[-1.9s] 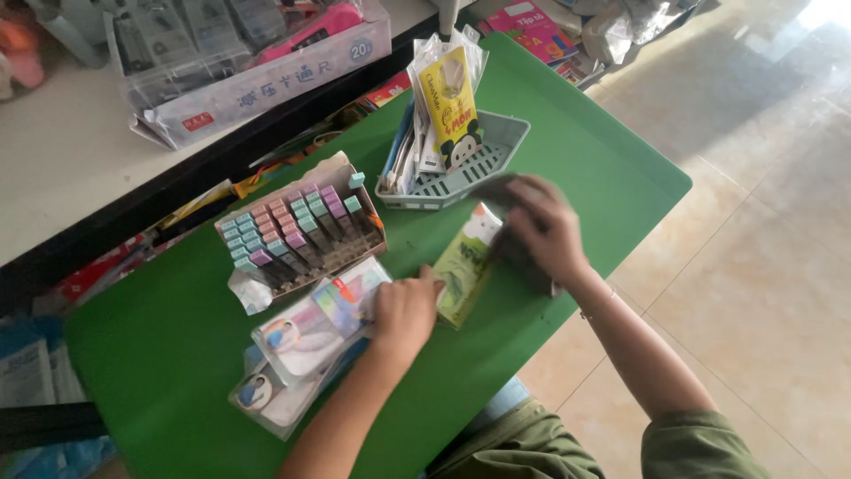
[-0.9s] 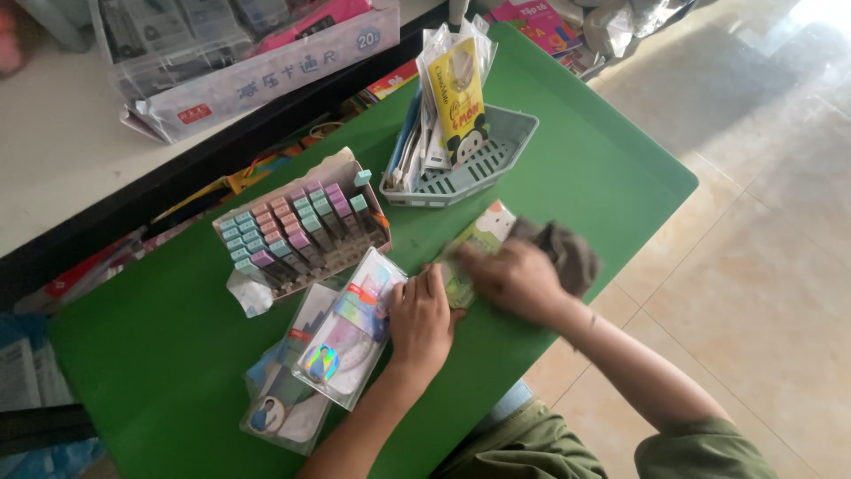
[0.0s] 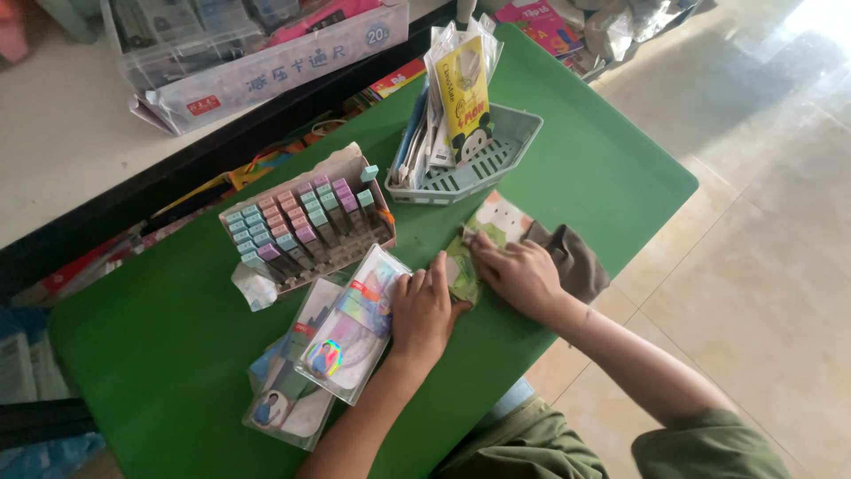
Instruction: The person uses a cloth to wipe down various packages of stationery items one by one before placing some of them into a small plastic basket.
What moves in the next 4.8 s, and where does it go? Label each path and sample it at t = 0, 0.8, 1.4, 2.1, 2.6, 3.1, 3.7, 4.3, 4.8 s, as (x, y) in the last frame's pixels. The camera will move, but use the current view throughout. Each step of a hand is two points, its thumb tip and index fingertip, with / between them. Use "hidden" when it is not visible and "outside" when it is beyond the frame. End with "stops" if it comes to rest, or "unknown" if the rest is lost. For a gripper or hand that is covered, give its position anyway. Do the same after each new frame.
dark grey cloth: (569, 261) (555, 289) (559, 264) (580, 257) (572, 293) (572, 295) (598, 257) (516, 251) (527, 261)
green cartoon stationery package: (481, 246) (486, 240) (483, 234) (482, 238) (477, 239) (480, 241) (505, 250) (488, 266) (489, 252)
left hand: (466, 301)/(438, 249) (452, 301)/(439, 249) (460, 303)/(434, 247) (463, 302)/(431, 249) (459, 298)/(439, 260) (464, 301)/(438, 254) (454, 291)/(462, 265) (484, 310)/(471, 279) (485, 306)/(462, 277)
right hand: (489, 248)/(486, 236) (464, 303)/(449, 281) (471, 283)/(448, 267) (489, 262)/(471, 257) (486, 294)/(477, 268) (486, 294)/(481, 266) (646, 215)/(629, 203) (512, 265)/(515, 254) (493, 280)/(492, 258)

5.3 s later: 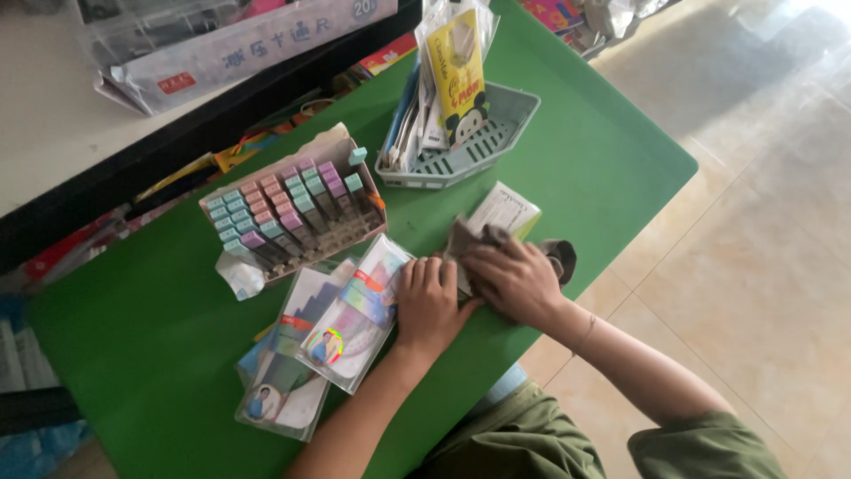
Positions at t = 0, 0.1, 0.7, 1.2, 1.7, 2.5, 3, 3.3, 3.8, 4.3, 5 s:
dark grey cloth: (525, 258) (531, 264) (543, 236) (540, 237) (534, 238) (532, 272) (542, 250) (552, 286) (581, 250) (558, 322) (608, 217)
green cartoon stationery package: (489, 233) (488, 236) (480, 238) (477, 243) (474, 241) (480, 232) (478, 236) (487, 232) (484, 236) (488, 238) (491, 226)
left hand: (484, 299)/(452, 267) (485, 299)/(450, 269) (479, 298)/(451, 277) (479, 299)/(449, 275) (467, 297)/(452, 279) (460, 296)/(451, 288) (466, 289)/(449, 287) (457, 296)/(449, 295) (462, 294)/(451, 277) (462, 293)/(451, 294) (473, 265)/(454, 253)
right hand: (477, 281)/(466, 260) (487, 267)/(480, 228) (515, 204)/(510, 191) (508, 210)/(501, 200) (495, 211)/(484, 196) (475, 265)/(444, 243) (488, 229)/(471, 197) (484, 303)/(462, 272) (530, 226)/(521, 196) (492, 326)/(473, 298) (519, 217)/(535, 173)

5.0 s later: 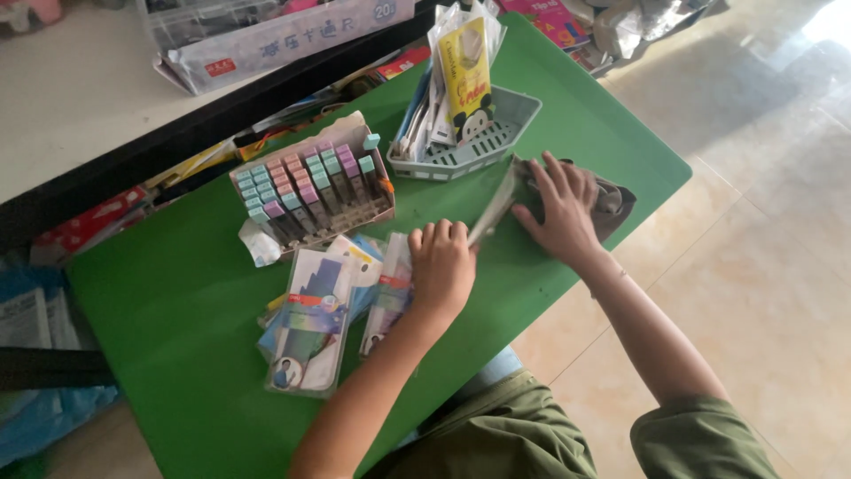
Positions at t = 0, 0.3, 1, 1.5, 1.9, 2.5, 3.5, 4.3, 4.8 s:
green cartoon stationery package: (492, 210) (445, 256) (448, 231) (461, 236) (474, 241) hidden hidden hidden hidden
clear pink ruler set pouch: (391, 295) (391, 295) (447, 267) (448, 228) (469, 205) (469, 205) hidden hidden hidden
clear navy ruler set pouch: (312, 322) (312, 322) (312, 322) (312, 322) (329, 321) (355, 294) (444, 230) (421, 235) (421, 235)
blue cartoon stationery package: (352, 263) (352, 263) (352, 263) (352, 263) (341, 249) (351, 261) stops
yellow panda stationery package: (467, 81) (467, 81) (467, 81) (467, 81) (467, 81) (467, 81) (467, 81) (545, 101) (518, 219)
left hand: (474, 248)/(457, 236) (431, 298)/(431, 290) (490, 268)/(486, 234) (484, 284)/(476, 235) (347, 372)/(290, 300) (373, 335)/(332, 273) (453, 265)/(444, 196) (487, 194)/(472, 169) (485, 255)/(475, 218)
right hand: (519, 207)/(534, 167) (478, 260)/(449, 240) (505, 242)/(480, 211) (498, 248)/(487, 210) (384, 303)/(385, 283) (412, 269)/(412, 258) (494, 184)/(499, 163) (493, 177)/(520, 135) (552, 194)/(545, 177)

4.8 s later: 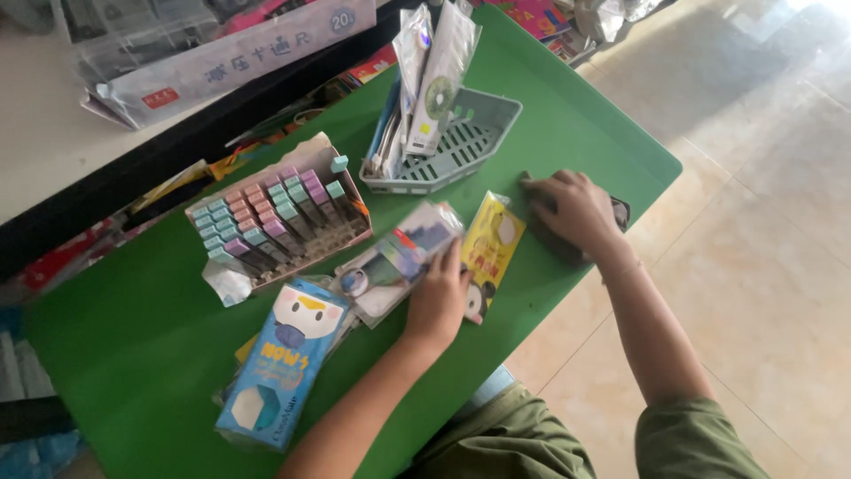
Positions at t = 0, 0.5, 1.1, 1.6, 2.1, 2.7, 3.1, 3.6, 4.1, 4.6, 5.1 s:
dark grey cloth: (574, 224) (549, 248) (569, 213) (560, 203) (556, 214) (551, 221) (555, 231) (555, 218) (554, 208) (564, 199) (562, 267)
yellow panda stationery package: (488, 257) (504, 254) (499, 224) (492, 221) (487, 223) (489, 227) (499, 216) (503, 211) (499, 207) (500, 216) (505, 204)
left hand: (470, 275)/(457, 237) (518, 303)/(474, 247) (509, 274)/(484, 245) (494, 279)/(482, 260) (493, 290)/(485, 280) (491, 295)/(482, 274) (514, 292)/(482, 254) (510, 292)/(490, 251) (510, 288)/(486, 252) (502, 286)/(487, 258) (498, 287)/(487, 261)
right hand: (537, 204)/(529, 186) (508, 249)/(500, 221) (532, 204)/(533, 202) (524, 192)/(523, 183) (512, 204)/(509, 192) (500, 226)/(497, 213) (510, 226)/(510, 217) (505, 204)/(506, 194) (504, 203)/(502, 200) (521, 184)/(520, 181) (500, 262)/(502, 248)

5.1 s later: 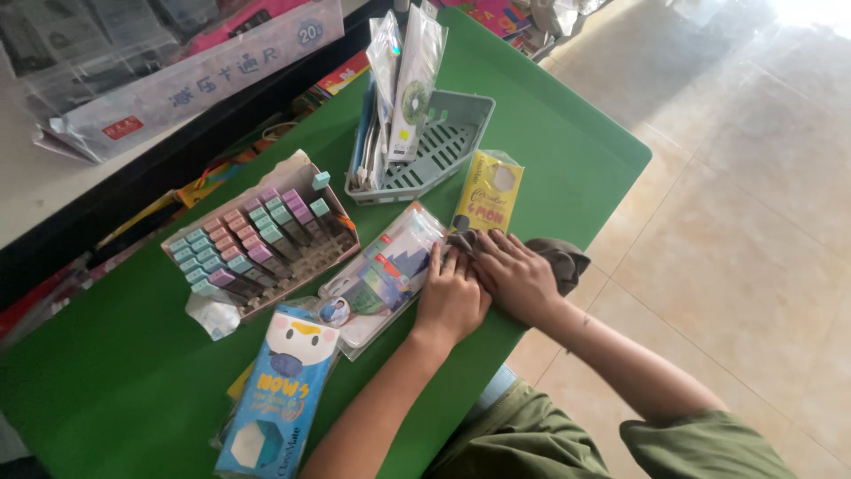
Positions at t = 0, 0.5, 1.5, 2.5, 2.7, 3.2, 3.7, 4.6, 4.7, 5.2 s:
dark grey cloth: (545, 263) (547, 186) (545, 189) (548, 235) (565, 211) (543, 255) (566, 229) (556, 208) (556, 221) (543, 253)
yellow panda stationery package: (485, 206) (481, 214) (496, 214) (484, 223) (477, 225) (485, 219) (483, 226) (478, 226) (480, 223) (481, 218)
left hand: (483, 288)/(469, 263) (481, 288)/(468, 261) (467, 257)/(455, 240) (492, 290)/(471, 288) (491, 288)/(474, 292) (490, 290)/(476, 292) (488, 292)/(476, 296) (489, 291)/(478, 294) (489, 292)/(478, 297) (502, 301)/(478, 291)
right hand: (483, 263)/(483, 248) (496, 165)/(496, 163) (536, 156)/(526, 158) (492, 251)/(481, 240) (513, 195)/(513, 185) (488, 258)/(478, 243) (506, 220)/(501, 209) (496, 194)/(484, 182) (499, 215)/(487, 201) (499, 264)/(465, 256)

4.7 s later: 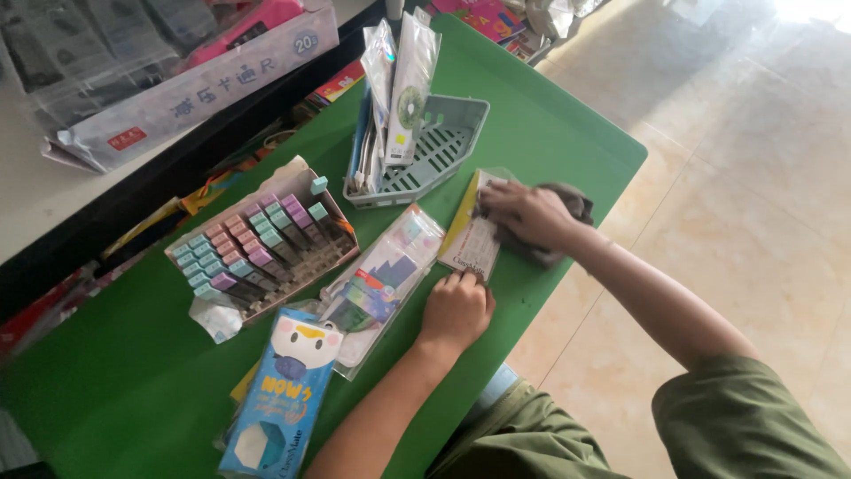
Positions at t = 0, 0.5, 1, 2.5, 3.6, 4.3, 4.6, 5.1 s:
dark grey cloth: (551, 218) (537, 250) (559, 232) (561, 180) stops
blue cartoon stationery package: (282, 395) (282, 395) (282, 395) (259, 408) (260, 445) stops
yellow panda stationery package: (476, 224) (479, 214) (475, 222) (380, 311) (334, 352) stops
white kiwi-print stationery package: (410, 93) (410, 93) (410, 93) (410, 93) (418, 112) (469, 243) (456, 250) (470, 233)
left hand: (487, 291)/(476, 297) (500, 299)/(476, 290) (498, 297)/(475, 296) (373, 375)/(380, 306) (452, 250)/(451, 226) (414, 287)/(426, 272) (423, 295)/(414, 295) (455, 271)/(427, 228)
right hand: (496, 214)/(483, 201) (496, 263)/(461, 256) (502, 239)/(478, 216) (442, 294)/(391, 268) (458, 109)/(444, 96) (465, 219)/(446, 212) (448, 231)/(427, 224) (512, 180)/(509, 156)

